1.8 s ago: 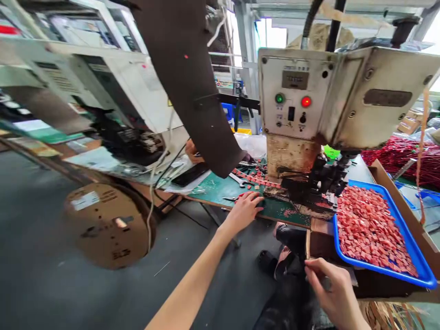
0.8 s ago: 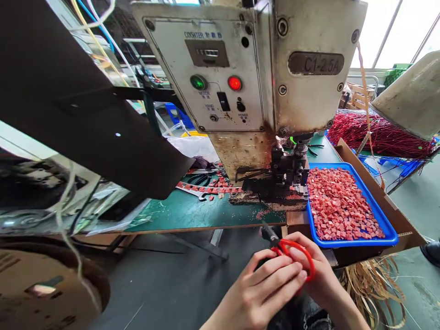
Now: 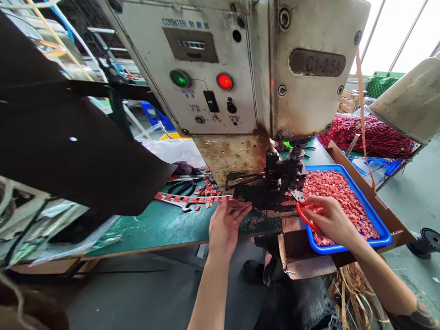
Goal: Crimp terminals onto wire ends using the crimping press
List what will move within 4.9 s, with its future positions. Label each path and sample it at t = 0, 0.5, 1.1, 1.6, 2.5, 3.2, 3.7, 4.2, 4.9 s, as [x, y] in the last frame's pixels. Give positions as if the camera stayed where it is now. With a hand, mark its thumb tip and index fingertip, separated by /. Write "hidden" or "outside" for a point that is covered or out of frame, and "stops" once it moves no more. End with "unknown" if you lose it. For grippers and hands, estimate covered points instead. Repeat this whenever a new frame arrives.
red-handled scissors: [305, 211] [298, 233] [259, 209] [261, 212] [262, 211] [258, 209] [259, 208] [262, 207] [262, 217]
left hand: [229, 197]/[234, 202] [236, 195]/[236, 195] [238, 199]/[239, 197] [241, 201]/[238, 198] [245, 202]/[238, 205] [242, 197]/[236, 202] stops
right hand: [298, 211]/[299, 216] [292, 230]/[288, 219] [261, 211]/[259, 197] [262, 210]/[260, 198] [258, 208]/[261, 201] [260, 208]/[257, 195] [261, 209]/[260, 192] [262, 210]/[262, 189] [262, 217]/[261, 198]

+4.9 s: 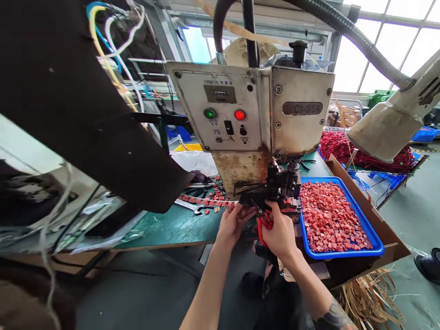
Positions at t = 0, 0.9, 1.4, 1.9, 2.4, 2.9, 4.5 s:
red-handled scissors: [263, 222] [273, 294] [238, 257] [210, 227] stops
left hand: [246, 201]/[243, 205] [235, 245]/[233, 248] unknown
right hand: [263, 221]/[263, 204] [269, 301]/[263, 289] unknown

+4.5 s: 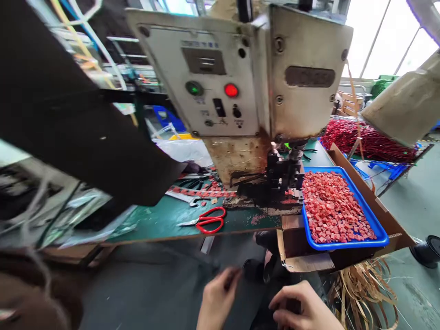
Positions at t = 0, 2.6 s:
red-handled scissors: [205, 221] [293, 229]
left hand: [237, 270]/[240, 272] [293, 296]/[295, 302]
right hand: [269, 322]/[265, 316] [293, 224]/[290, 218]

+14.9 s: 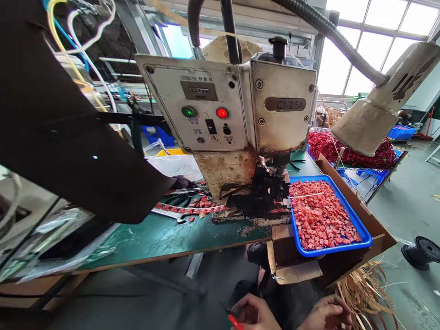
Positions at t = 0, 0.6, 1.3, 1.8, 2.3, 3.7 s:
red-handled scissors: [233, 320] [226, 329] stops
right hand: outside/[230, 317] outside/[225, 329] unknown

